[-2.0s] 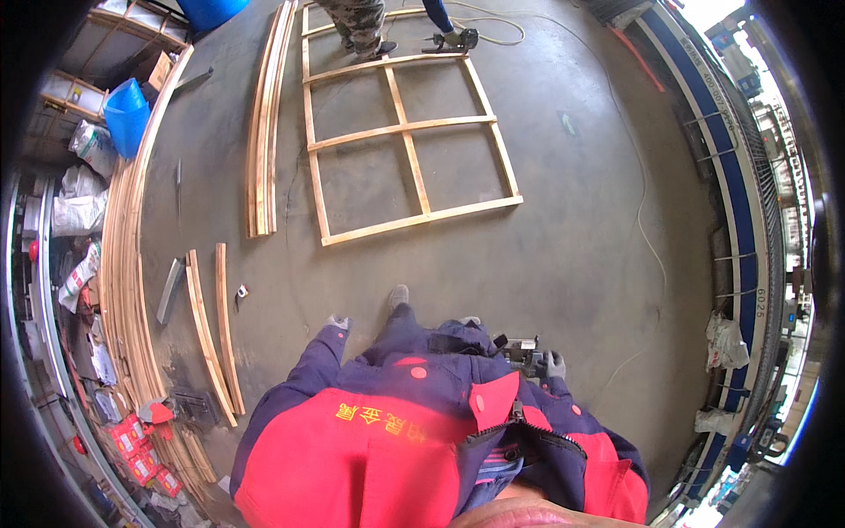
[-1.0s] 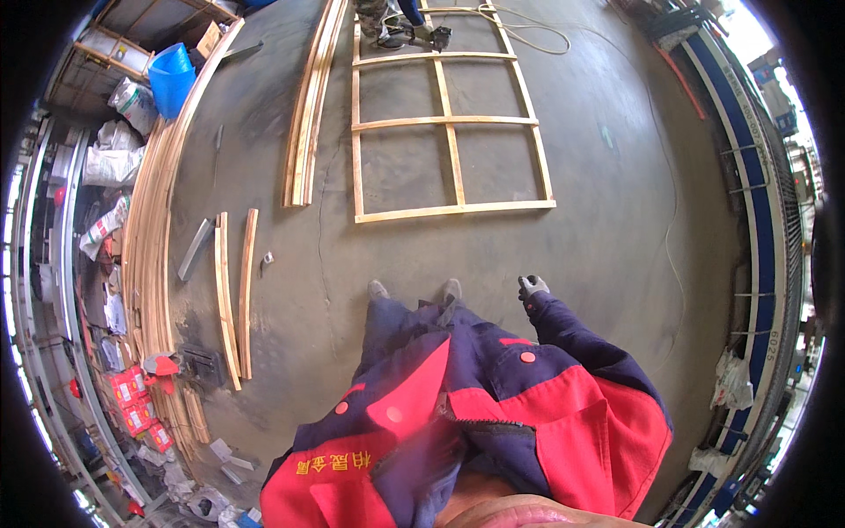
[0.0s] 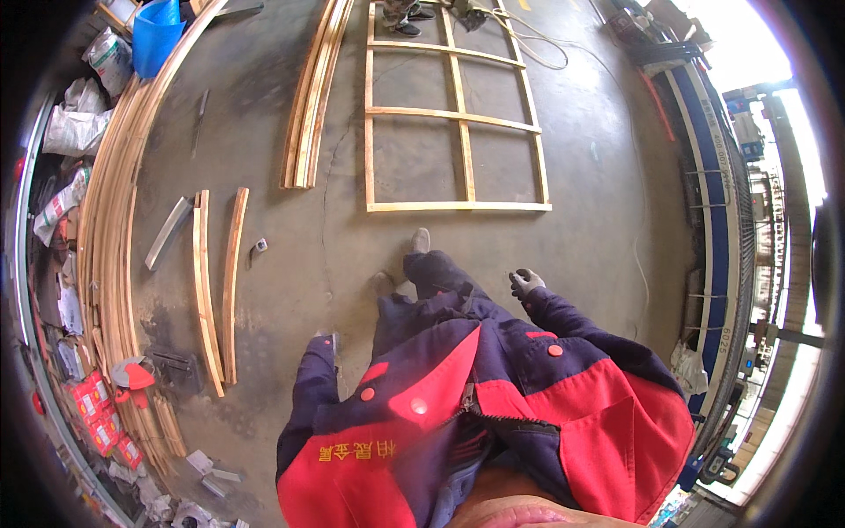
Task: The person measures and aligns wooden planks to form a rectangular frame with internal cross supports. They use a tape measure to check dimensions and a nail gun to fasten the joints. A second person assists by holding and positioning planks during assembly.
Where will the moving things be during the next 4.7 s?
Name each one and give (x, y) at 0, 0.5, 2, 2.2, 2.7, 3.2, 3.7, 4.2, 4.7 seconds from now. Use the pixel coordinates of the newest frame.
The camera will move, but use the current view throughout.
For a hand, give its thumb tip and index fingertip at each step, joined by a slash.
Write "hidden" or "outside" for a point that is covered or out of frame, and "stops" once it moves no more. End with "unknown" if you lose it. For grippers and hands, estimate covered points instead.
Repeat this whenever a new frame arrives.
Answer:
wooden grid frame: (458, 86) (458, 86) (458, 117) (456, 105) (457, 107) (453, 109) stops
long wooden plank: hidden hidden hidden hidden hidden hidden (319, 95) (328, 103) (341, 104)
left hand: (336, 333)/(336, 335) (350, 366)/(344, 367) (373, 225)/(376, 199) (370, 225)/(379, 205) (368, 223)/(377, 204) (354, 208)/(363, 189) (311, 172)/(294, 156) (324, 176)/(315, 163) (342, 190)/(328, 168)
right hand: (508, 273)/(513, 273) (476, 243)/(480, 243) (449, 217)/(449, 231) (442, 213)/(439, 225) (450, 212)/(444, 216) (420, 204)/(428, 200) (420, 198)/(422, 205) (353, 177)/(358, 176) (359, 180)/(365, 184)

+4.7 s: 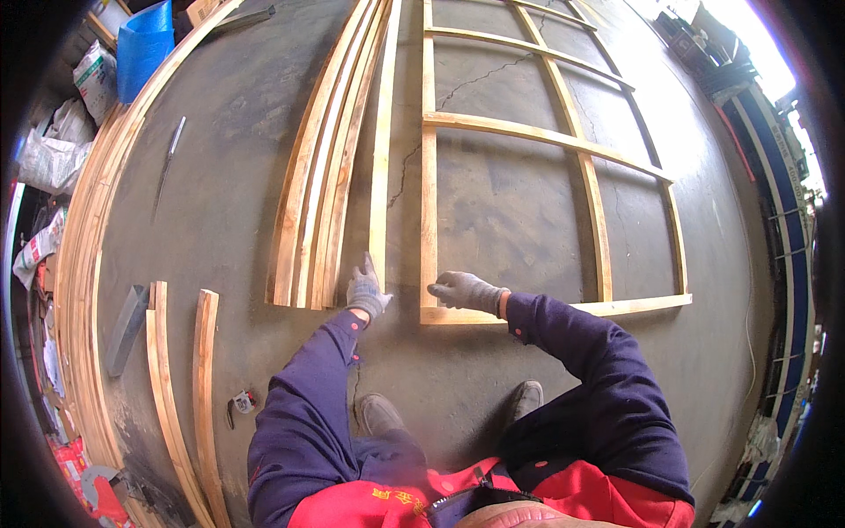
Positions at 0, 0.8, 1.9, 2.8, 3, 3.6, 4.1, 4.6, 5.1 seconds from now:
long wooden plank: (383, 125) (445, 134) (438, 130) (429, 144) (427, 148) (430, 144) (429, 137) stops
long wooden plank: hidden hidden (307, 130) (305, 139) (307, 144) (362, 136) (364, 140) (400, 132) (441, 139)
left hand: (390, 297)/(360, 254) (441, 292)/(432, 254) (301, 286)/(272, 267) (302, 287)/(273, 267) (303, 286)/(277, 271) (364, 300)/(356, 266) (377, 296)/(350, 271) (416, 301)/(402, 275) (344, 307)/(317, 277)
right hand: (428, 288)/(438, 292) (456, 270)/(460, 281) (435, 281)/(440, 283) (416, 292)/(434, 298) (415, 296)/(435, 301) (419, 292)/(436, 299) (420, 293)/(436, 297) (397, 271)/(406, 278) (451, 250)/(447, 266)

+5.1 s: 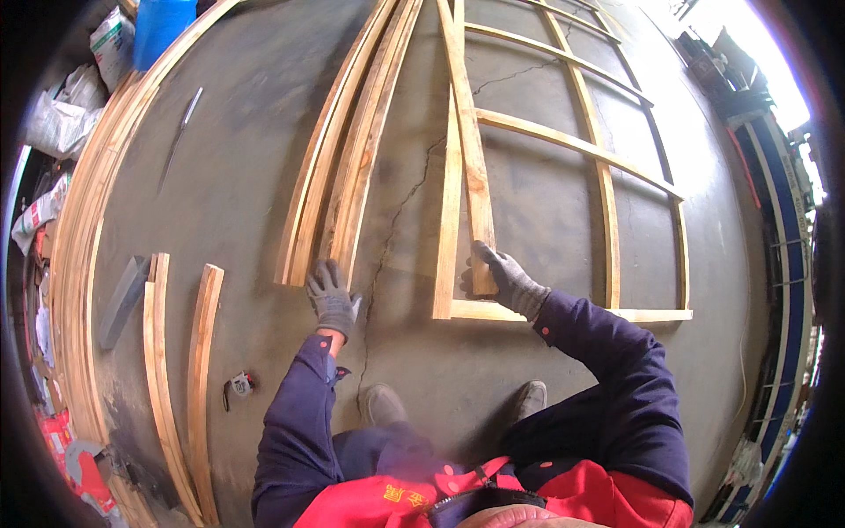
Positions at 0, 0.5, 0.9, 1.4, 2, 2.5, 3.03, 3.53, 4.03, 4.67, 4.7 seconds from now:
long wooden plank: (469, 132) (476, 136) (508, 127) (604, 168) (608, 171) (603, 181) (605, 151) stops
long wooden plank: hidden hidden hidden hidden hidden hidden (394, 118) (392, 136) (403, 138) (421, 113) (429, 115)
long wooden plank: hidden hidden hidden hidden hidden hidden (369, 123) (392, 139) (386, 144) (387, 98) (387, 98)
left hand: (356, 294)/(330, 260) (351, 302)/(344, 261) (337, 298)/(330, 258) (318, 291)/(309, 264) (468, 291)/(474, 259) (427, 269)/(427, 233) (365, 294)/(334, 267) (375, 297)/(355, 276) (363, 294)/(362, 282) (417, 240)/(399, 219) (424, 240)/(407, 220)
right hand: (476, 242)/(469, 259) (483, 227)/(472, 251) (523, 220)/(507, 242) (613, 295)/(610, 297) (614, 318)/(628, 309) (607, 318)/(622, 308) (528, 279)/(534, 247) (368, 267)/(375, 269) (407, 264)/(387, 269) (427, 260)/(397, 279) (431, 259)/(401, 279)

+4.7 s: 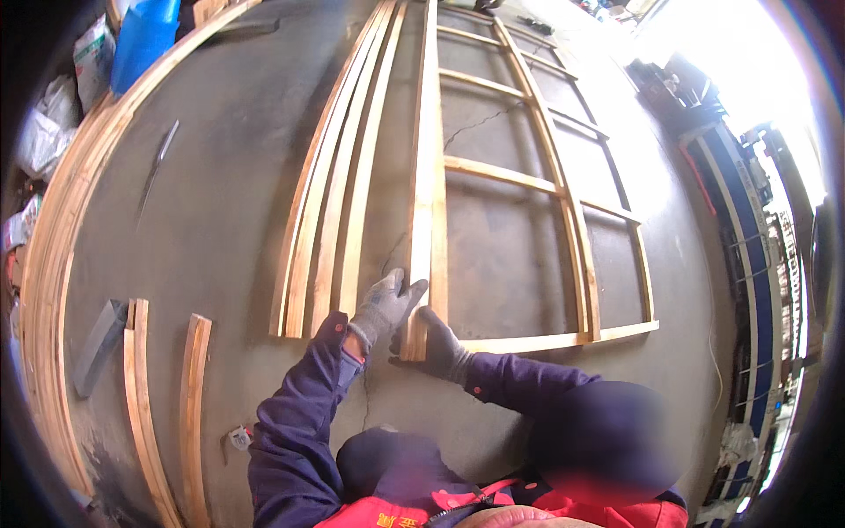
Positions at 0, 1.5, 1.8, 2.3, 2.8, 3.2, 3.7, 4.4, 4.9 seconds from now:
long wooden plank: (570, 187) (570, 187) (570, 187) (570, 187) (570, 187) (570, 187) (570, 187) (571, 239) (569, 259)
long wooden plank: (425, 172) (651, 241) (647, 232) (652, 241) (655, 285) (659, 306) (669, 272) stops
left hand: (424, 289)/(402, 271) (533, 358)/(536, 338) (532, 355)/(538, 337) (529, 358)/(537, 336) (534, 355)/(537, 338) (536, 360)/(544, 335) (542, 351)/(544, 337) (543, 356)/(550, 329) (386, 325)/(381, 289)
right hand: (429, 307)/(401, 326) (645, 321)/(650, 323) (641, 324)/(648, 325) (642, 330)/(647, 333) (639, 335)/(641, 337) (648, 327)/(643, 334) (629, 327)/(645, 326) (580, 347)/(576, 331) (579, 341)/(572, 329)

